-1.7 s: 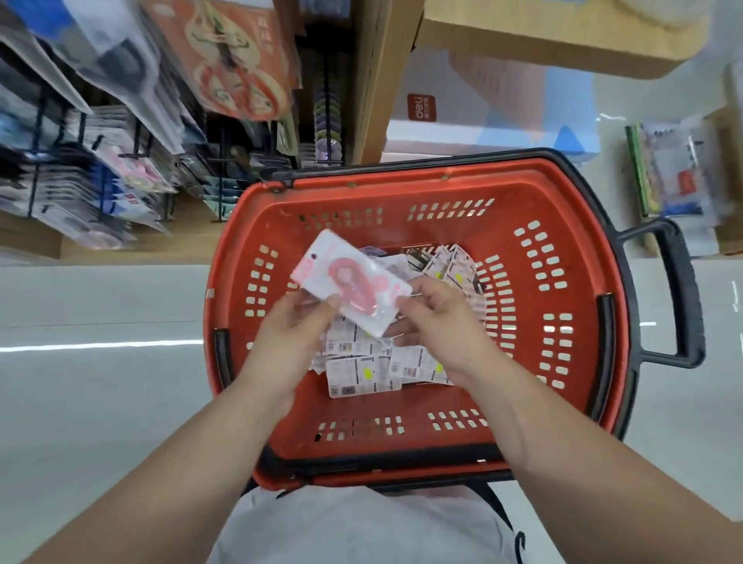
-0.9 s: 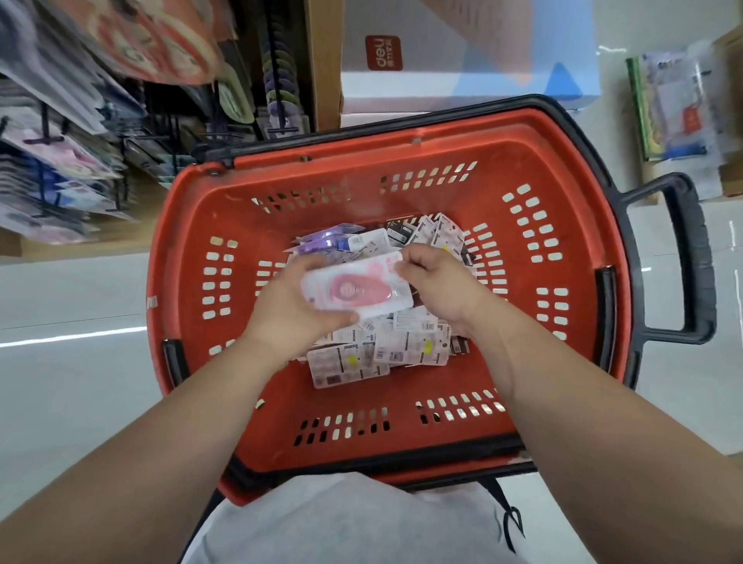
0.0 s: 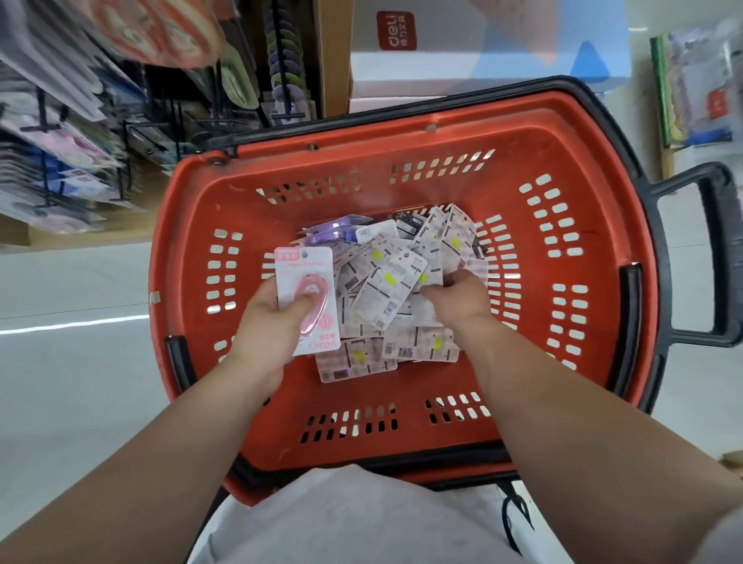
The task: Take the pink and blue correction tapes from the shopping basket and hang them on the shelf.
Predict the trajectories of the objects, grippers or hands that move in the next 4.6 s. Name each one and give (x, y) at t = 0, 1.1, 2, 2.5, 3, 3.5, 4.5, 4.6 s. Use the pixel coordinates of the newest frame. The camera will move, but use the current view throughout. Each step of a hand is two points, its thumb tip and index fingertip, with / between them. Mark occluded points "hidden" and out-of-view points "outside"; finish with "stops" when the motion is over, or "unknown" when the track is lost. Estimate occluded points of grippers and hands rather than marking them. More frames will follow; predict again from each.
pink correction tape pack: hidden (333, 330) (268, 299) (335, 306) (313, 281) (290, 261) hidden hidden
purple correction tape pack: hidden hidden hidden (376, 305) (360, 308) (333, 297) (320, 302) (304, 284)
pink correction tape pack: hidden hidden hidden hidden hidden hidden (368, 290) (352, 291)
left hand: (317, 291)/(312, 274) (304, 279)/(318, 271) (286, 300)/(267, 261) (361, 301)/(340, 262) (378, 303)/(361, 270) (336, 289)/(333, 265) (342, 266)/(350, 261) (346, 273)/(347, 259)
right hand: (426, 287)/(437, 284) (337, 299)/(331, 290) (382, 250)/(389, 262) (383, 268)/(377, 292) (343, 333)/(368, 287) (426, 240)/(458, 246) (379, 308)/(393, 326) (363, 305)/(374, 323)

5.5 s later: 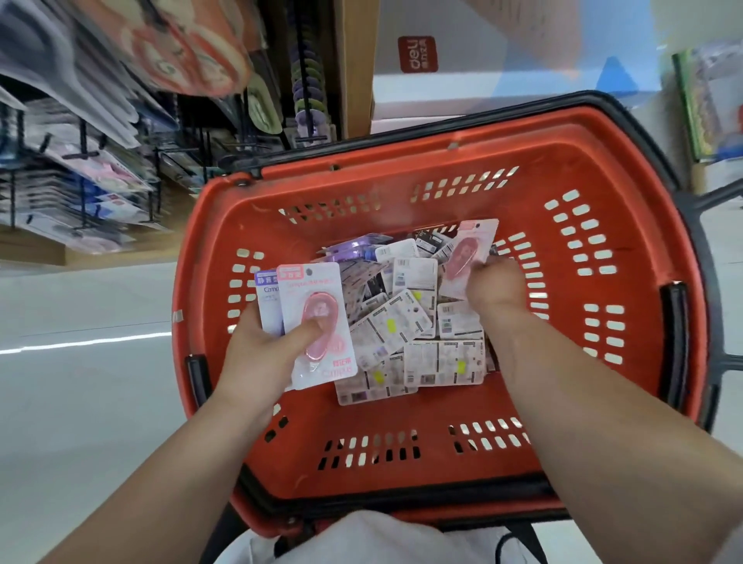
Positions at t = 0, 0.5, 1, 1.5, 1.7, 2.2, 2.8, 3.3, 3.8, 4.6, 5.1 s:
purple correction tape pack: (269, 302) (305, 291) (256, 302) (257, 301) (287, 302) (302, 293) (322, 297) (261, 289) (262, 302) (274, 320) (13, 393)
pink correction tape pack: (317, 323) (338, 319) hidden hidden hidden hidden hidden hidden hidden hidden hidden
pink correction tape pack: (468, 257) (394, 305) (308, 327) (308, 330) (332, 333) (356, 330) (365, 330) (291, 310) (289, 323) (322, 351) (91, 423)
pink correction tape pack: (389, 328) (389, 328) (389, 328) (381, 330) (399, 333) (439, 334) (434, 345) (348, 323) (339, 336) (401, 375) (195, 446)
blue correction tape pack: hidden hidden hidden hidden hidden hidden hidden hidden hidden (463, 347) (257, 432)
left hand: (328, 314)/(311, 289) (363, 311)/(369, 283) (326, 324)/(303, 291) (324, 332)/(295, 292) (350, 336)/(313, 295) (374, 333)/(359, 292) (406, 327)/(389, 281) (338, 306)/(300, 277) (329, 318)/(296, 290) (376, 344)/(361, 306) (177, 418)/(195, 362)
right hand: (481, 265)/(474, 274) (415, 309)/(408, 313) (405, 284)/(419, 281) (394, 309)/(411, 309) (411, 313)/(422, 303) (463, 339)/(434, 303) (440, 287)/(435, 317) (432, 282)/(448, 283) (407, 288)/(414, 300) (463, 335)/(440, 250) (264, 440)/(267, 333)

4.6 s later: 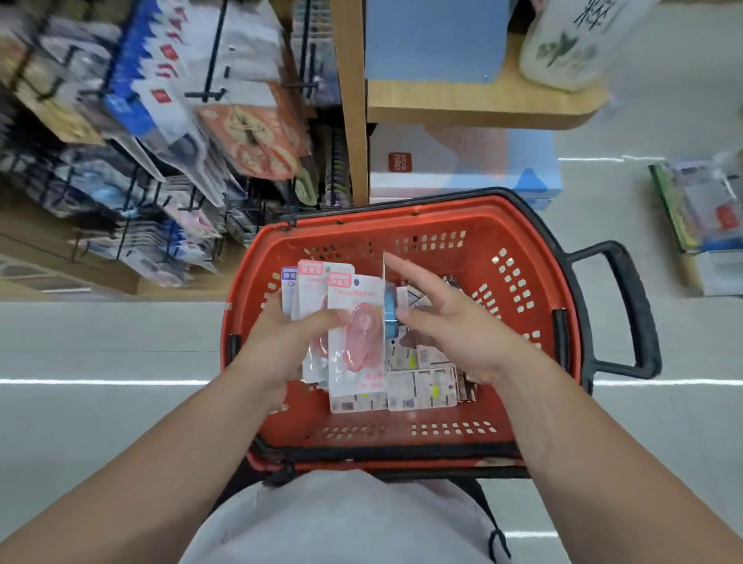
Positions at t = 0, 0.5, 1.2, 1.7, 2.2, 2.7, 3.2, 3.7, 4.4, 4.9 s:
purple correction tape pack: (289, 293) (168, 297) outside outside outside outside outside hidden hidden outside
pink correction tape pack: (313, 316) (189, 320) outside outside outside outside outside outside outside outside
pink correction tape pack: (358, 335) (237, 338) outside outside outside outside outside outside outside outside
blue correction tape pack: (389, 312) (273, 323) outside outside outside outside outside stops
left hand: (345, 316)/(340, 294) (236, 317)/(246, 303) outside outside outside outside outside outside outside outside
right hand: (393, 309)/(380, 258) (274, 334)/(284, 281) outside outside outside outside outside outside outside outside

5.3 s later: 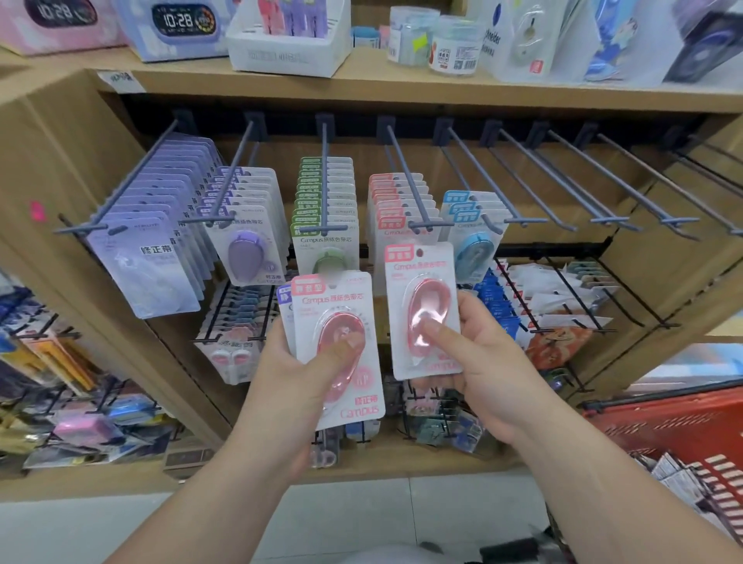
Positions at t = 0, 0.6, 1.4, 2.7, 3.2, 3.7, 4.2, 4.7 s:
purple correction tape pack: (286, 312) (273, 309) (266, 309) (332, 340) (333, 339) (335, 341) (324, 358) (275, 328)
pink correction tape pack: (337, 349) (325, 348) (321, 347) (411, 284) (413, 278) (410, 266) stops
pink correction tape pack: (423, 310) (415, 281) (405, 266) hidden hidden hidden hidden hidden
left hand: (361, 343)/(339, 305) (347, 340)/(320, 297) (356, 336)/(321, 301) (336, 324)/(328, 297) (337, 323)/(329, 294) (338, 326)/(331, 295) (329, 341)/(297, 321) (237, 338)/(227, 322)
right hand: (421, 319)/(418, 294) (413, 289)/(416, 276) (417, 294)/(436, 287) (414, 290)/(419, 282) (415, 282)/(420, 275) (413, 273)/(418, 270) (338, 367)/(353, 336) (280, 334)/(276, 317)

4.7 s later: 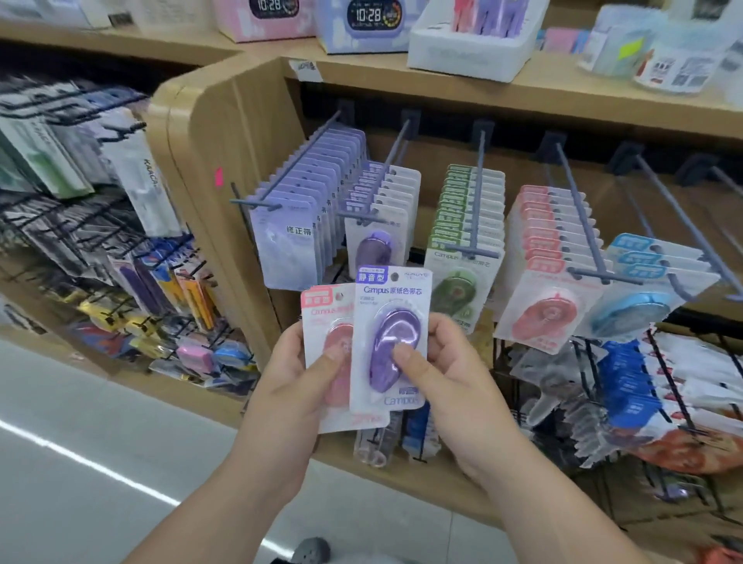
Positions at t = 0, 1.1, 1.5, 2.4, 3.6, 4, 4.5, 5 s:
pink correction tape pack: hidden hidden hidden (429, 319) (522, 344) (526, 329) (522, 312) (511, 304)
pink correction tape pack: (332, 358) (265, 301) (255, 297) (482, 359) (574, 330) (570, 331) (572, 314) hidden
purple correction tape pack: (391, 340) (361, 278) (371, 258) (374, 254) (374, 254) (374, 254) (374, 254) hidden
left hand: (356, 340)/(346, 318) (262, 296)/(274, 270) (252, 292)/(266, 266) (438, 347)/(439, 314) (557, 359)/(541, 322) (560, 330)/(543, 319) (536, 316)/(534, 327) (572, 433)/(567, 438)
right hand: (395, 347)/(394, 328) (362, 280)/(371, 270) (369, 263)/(384, 259) (491, 368)/(495, 334) (561, 337)/(568, 335) (565, 342)/(569, 346) (576, 347)/(574, 338) (701, 515)/(705, 514)

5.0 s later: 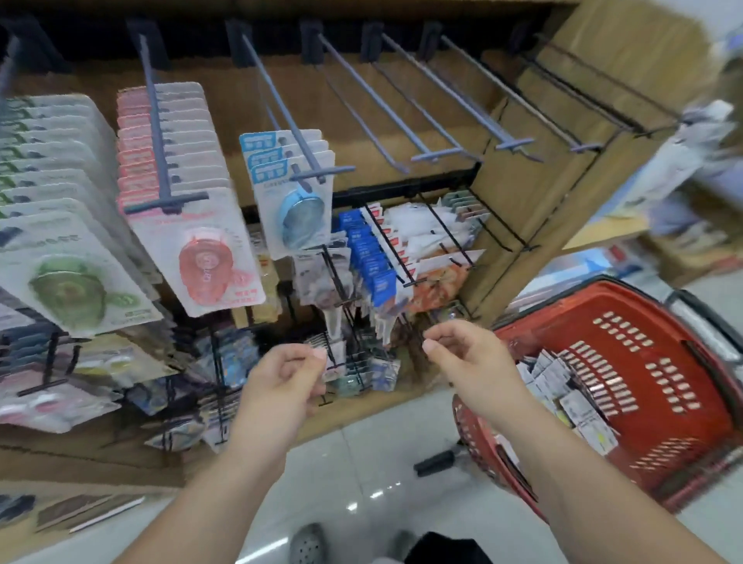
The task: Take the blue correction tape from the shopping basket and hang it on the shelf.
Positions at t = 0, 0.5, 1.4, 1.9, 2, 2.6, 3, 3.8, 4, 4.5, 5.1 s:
pink correction tape pack: hidden hidden (559, 412) (560, 382) (558, 385) (530, 437) (545, 439) hidden hidden hidden hidden
pink correction tape pack: hidden hidden (593, 433) (593, 433) (593, 433) (593, 433) (585, 420) (580, 421) (571, 414) (578, 410) (594, 409)
pink correction tape pack: hidden hidden hidden hidden hidden hidden hidden hidden hidden (579, 377) (578, 401)
left hand: (318, 348)/(319, 353) (501, 390)/(477, 376) (512, 429)/(456, 395) (562, 416)/(507, 373) (589, 417)/(527, 371) (558, 435)/(525, 421) (559, 416)/(544, 419) (569, 420)/(546, 406) (560, 414)/(539, 400) (567, 413)/(547, 399) (574, 393)/(556, 383)
right hand: (425, 347)/(424, 347) (585, 421)/(590, 419) (570, 413)/(575, 402) (567, 376)/(594, 380) (562, 380)/(588, 383) (569, 414)/(567, 419) (571, 415)/(589, 422) (563, 398)/(562, 390) (578, 383)/(588, 387) (585, 372)/(584, 381) (571, 387)/(568, 386)

